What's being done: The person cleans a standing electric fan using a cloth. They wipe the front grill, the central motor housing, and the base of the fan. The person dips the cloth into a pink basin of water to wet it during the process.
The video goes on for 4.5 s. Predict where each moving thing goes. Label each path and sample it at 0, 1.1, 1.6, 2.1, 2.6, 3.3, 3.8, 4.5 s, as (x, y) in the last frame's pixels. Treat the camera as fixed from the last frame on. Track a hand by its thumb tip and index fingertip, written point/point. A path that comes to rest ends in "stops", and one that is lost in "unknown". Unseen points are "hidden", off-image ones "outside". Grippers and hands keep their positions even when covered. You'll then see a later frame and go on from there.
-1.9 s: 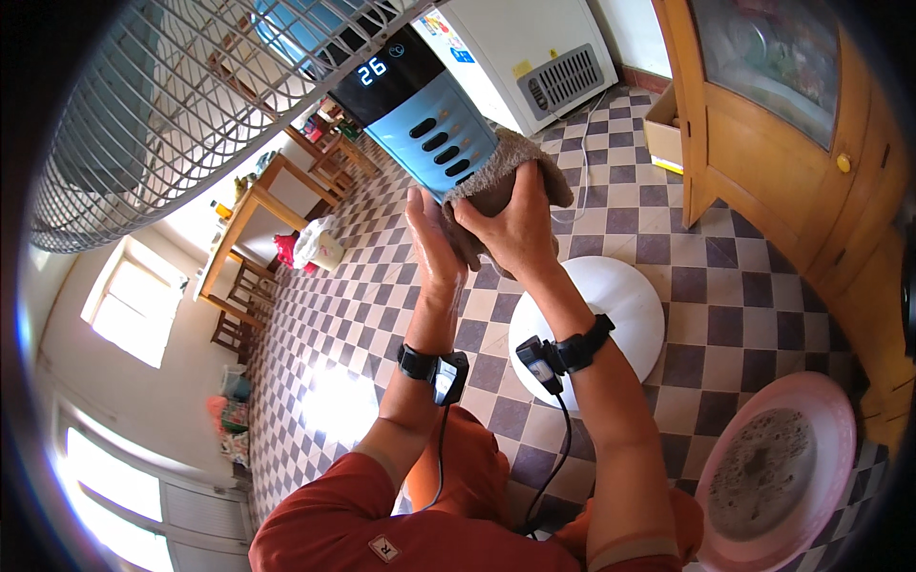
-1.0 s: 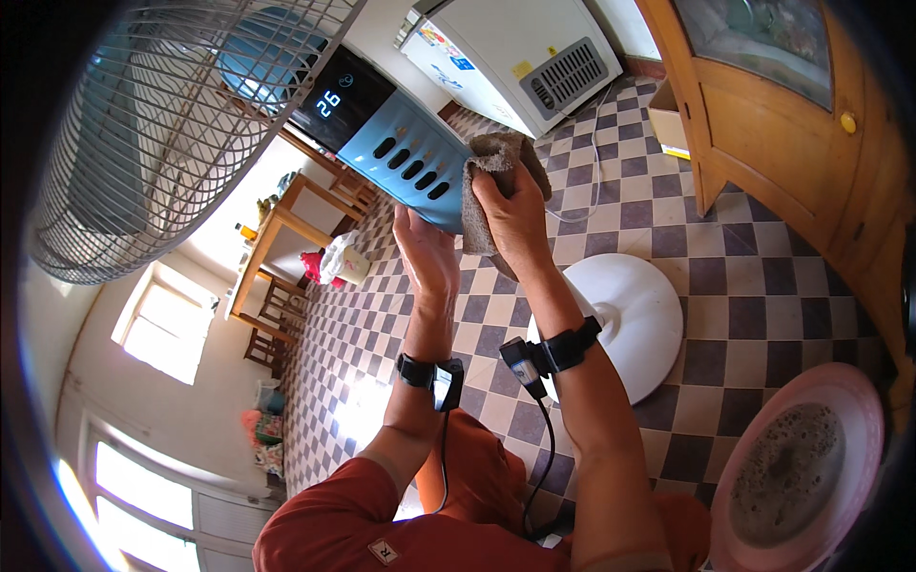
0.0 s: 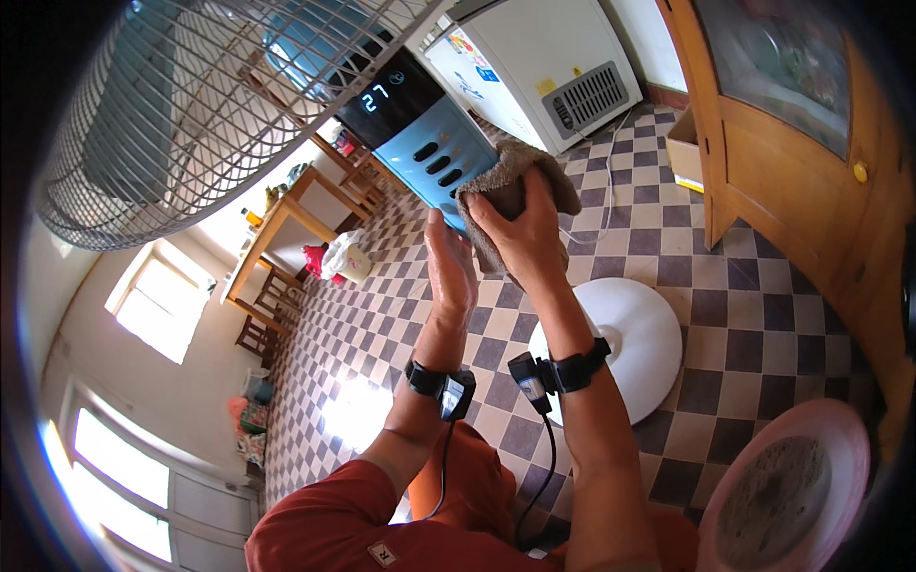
gray-brown cleaning cloth: (515, 189) (513, 188) (517, 186) (548, 202) (539, 201) (529, 207) stops
left hand: (433, 209)/(457, 183) (437, 212)/(462, 188) (437, 213)/(463, 189) (440, 217)/(456, 190) (472, 220)/(458, 192) (451, 219)/(457, 192) (442, 222)/(456, 194) (441, 221)/(454, 195)
right hand: (475, 197)/(508, 156) (467, 195)/(510, 161) (477, 190)/(506, 157) (566, 163)/(547, 156) (526, 185)/(521, 170) (511, 186)/(508, 168) (496, 190)/(502, 171) (503, 191)/(499, 182)

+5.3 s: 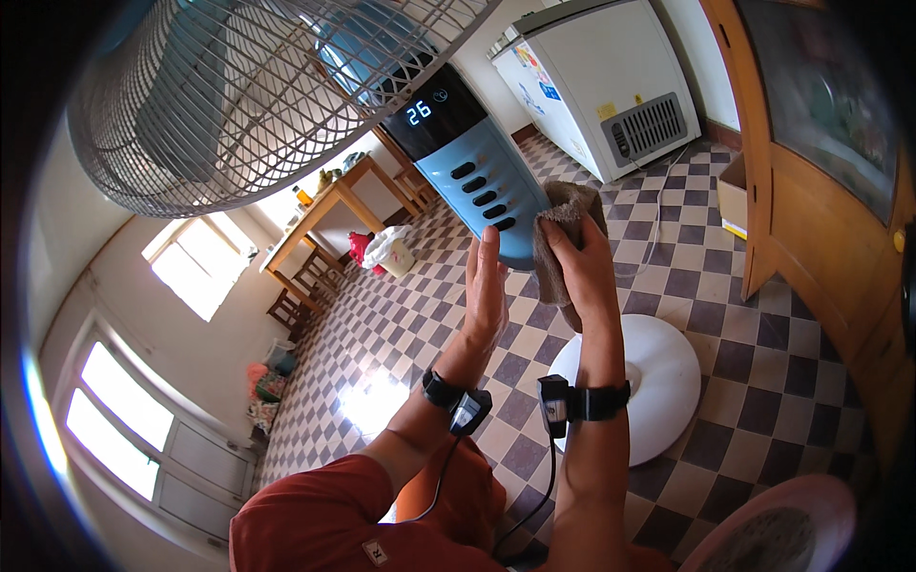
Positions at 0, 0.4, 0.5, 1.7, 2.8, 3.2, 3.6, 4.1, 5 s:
gray-brown cleaning cloth: (568, 232) (567, 231) (563, 233) (564, 237) (552, 229) (548, 218) (532, 208) (502, 152) (506, 105)
left hand: (487, 229)/(498, 210) (480, 232)/(496, 216) (473, 234)/(493, 217) (470, 235)/(503, 214) (473, 240)/(501, 215) (485, 243)/(511, 226) (486, 248)/(508, 226) (493, 247)/(512, 225) (499, 265)/(520, 237)
right hand: (545, 220)/(550, 202) (542, 225)/(551, 203) (536, 226)/(551, 202) (541, 213)/(557, 194) (527, 199)/(552, 184) (516, 180)/(545, 168) (515, 147)/(532, 147) (466, 92)/(494, 90) (396, 127)/(420, 119)

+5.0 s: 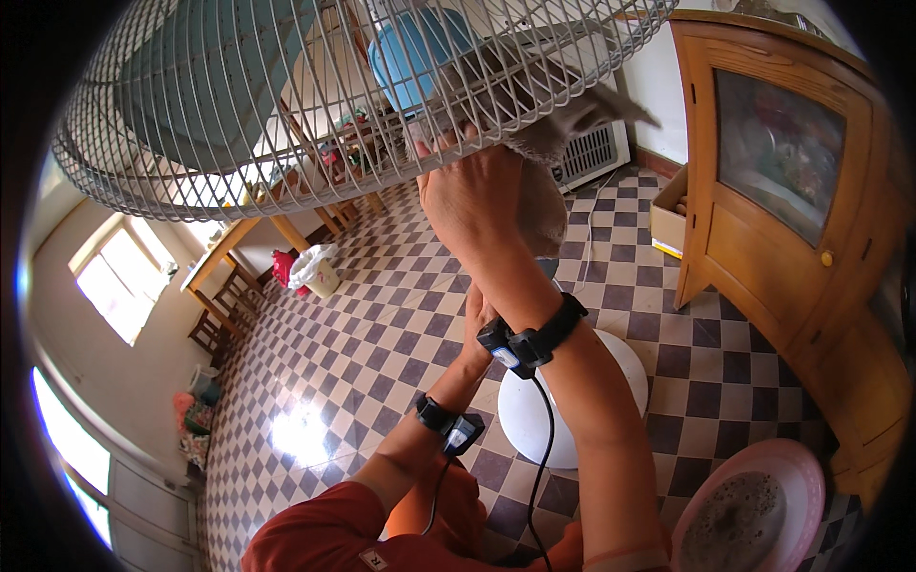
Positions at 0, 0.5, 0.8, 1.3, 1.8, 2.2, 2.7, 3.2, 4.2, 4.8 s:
gray-brown cleaning cloth: (532, 143) (523, 153) (490, 187) (551, 255) (546, 263) (551, 267) (558, 272) (548, 276) (556, 248) (538, 245)
left hand: (493, 289)/(502, 262) (493, 274)/(503, 256) (491, 268)/(501, 249) (489, 266)/(499, 245) (488, 269)/(495, 244) (489, 266)/(501, 246) (499, 262)/(504, 239) (500, 261)/(504, 238) (486, 262)/(498, 242) (489, 264)/(498, 244)
right hand: (419, 146)/(441, 141) (435, 175)/(474, 165) (486, 119)/(531, 110) (559, 212)/(543, 206) (557, 232)/(543, 225) (557, 237)/(554, 221) (571, 233)/(554, 234) (538, 252)/(539, 251) (554, 214)/(545, 224) (510, 218)/(521, 210)

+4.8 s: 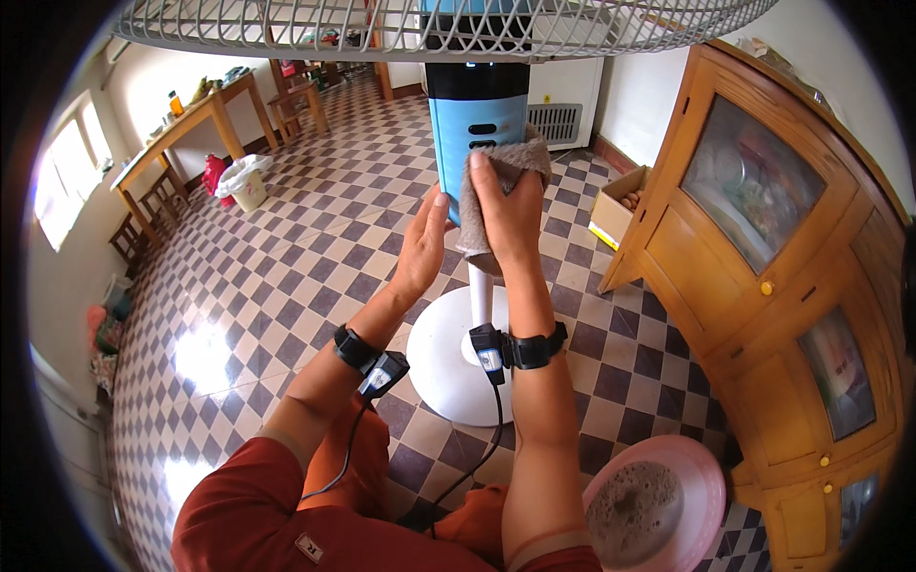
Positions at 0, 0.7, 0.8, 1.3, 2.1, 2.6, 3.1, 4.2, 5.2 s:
gray-brown cleaning cloth: (501, 189) (537, 154) (542, 161) (474, 175) (477, 143) (474, 141) (463, 33) (509, 108) (498, 146)
left hand: (440, 197)/(451, 181) (442, 199)/(452, 179) (441, 200)/(452, 179) (457, 216)/(457, 191) (433, 210)/(444, 199) (422, 194)/(430, 172) (434, 97)/(442, 82) (415, 95)/(453, 101) (404, 79)/(440, 73)
right hand: (483, 153)/(491, 150) (482, 153)/(509, 137) (476, 164)/(503, 147) (412, 214)/(434, 183) (397, 168)/(434, 141) (388, 159)/(427, 114) (375, 65)/(400, 38) (474, 86)/(494, 82) (517, 78)/(487, 88)

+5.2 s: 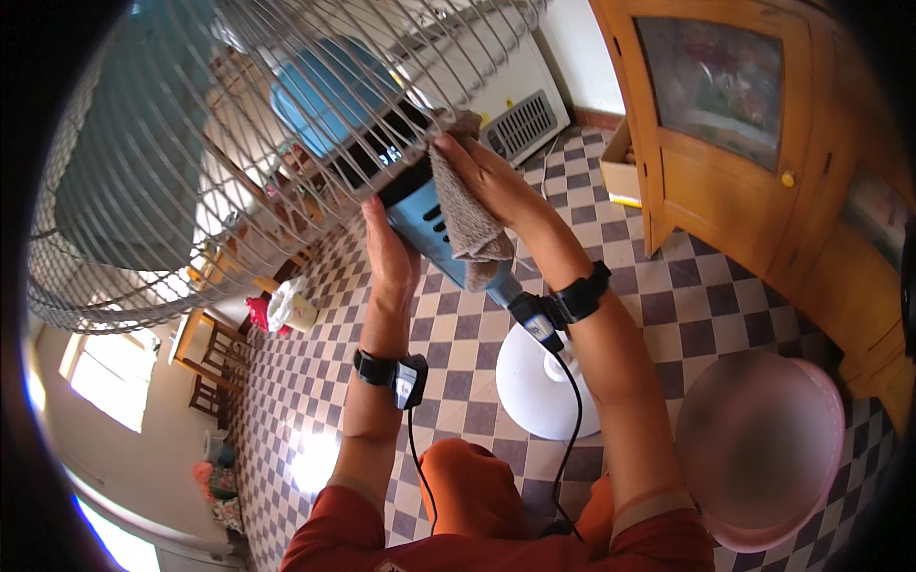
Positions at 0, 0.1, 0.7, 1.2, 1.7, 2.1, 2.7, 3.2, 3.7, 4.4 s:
gray-brown cleaning cloth: (467, 203) (489, 225) (526, 246) (439, 229) (468, 295) (463, 298) (474, 257) (528, 218) (500, 217) (445, 240)
left hand: (355, 195)/(386, 163) (351, 193)/(382, 163) (347, 191)/(382, 156) (354, 195)/(408, 171) (359, 193)/(421, 167) (348, 196)/(416, 171) (352, 198)/(419, 177) (353, 196)/(418, 170) (358, 200)/(421, 173) (353, 203)/(419, 189)
right hand: (443, 138)/(429, 155) (474, 171)/(458, 187) (486, 267)/(486, 255) (393, 280)/(413, 223) (489, 276)/(443, 271) (420, 323)/(422, 281) (414, 292)/(432, 255) (475, 227)/(497, 189) (461, 221)/(476, 190) (402, 273)/(411, 239)

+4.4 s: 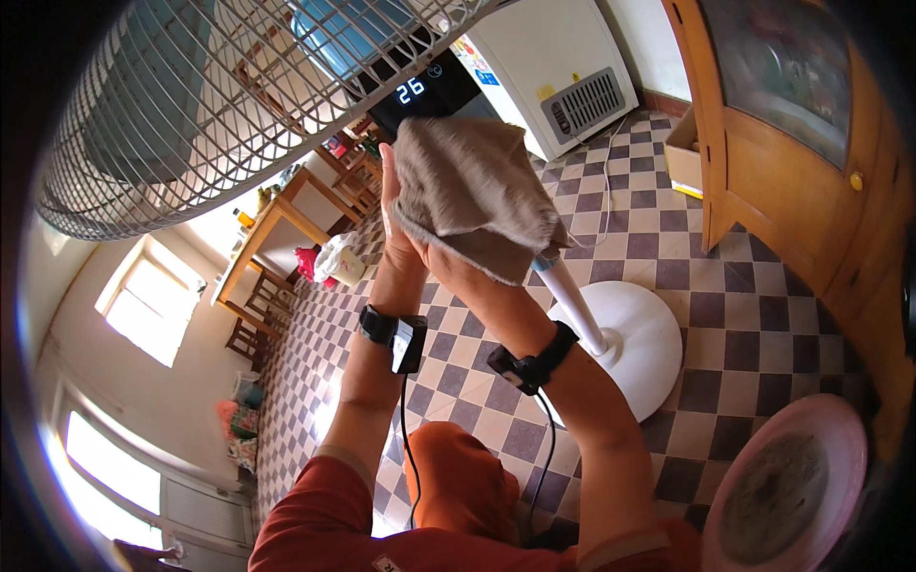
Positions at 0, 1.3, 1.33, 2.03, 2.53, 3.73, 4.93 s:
gray-brown cleaning cloth: (472, 193) (563, 271) (565, 274) (576, 265) (568, 277) (519, 142) outside
left hand: (378, 147)/(447, 136) (384, 160)/(455, 139) (388, 159)/(455, 137) (395, 158)/(443, 129) (392, 161)/(427, 127) (291, 167)/(300, 129) (305, 169)/(304, 138)
right hand: (423, 224)/(435, 189) (511, 270)/(528, 245) (516, 271)/(534, 246) (517, 269)/(535, 245) (559, 238)/(543, 256) (487, 72)/(470, 55) unknown

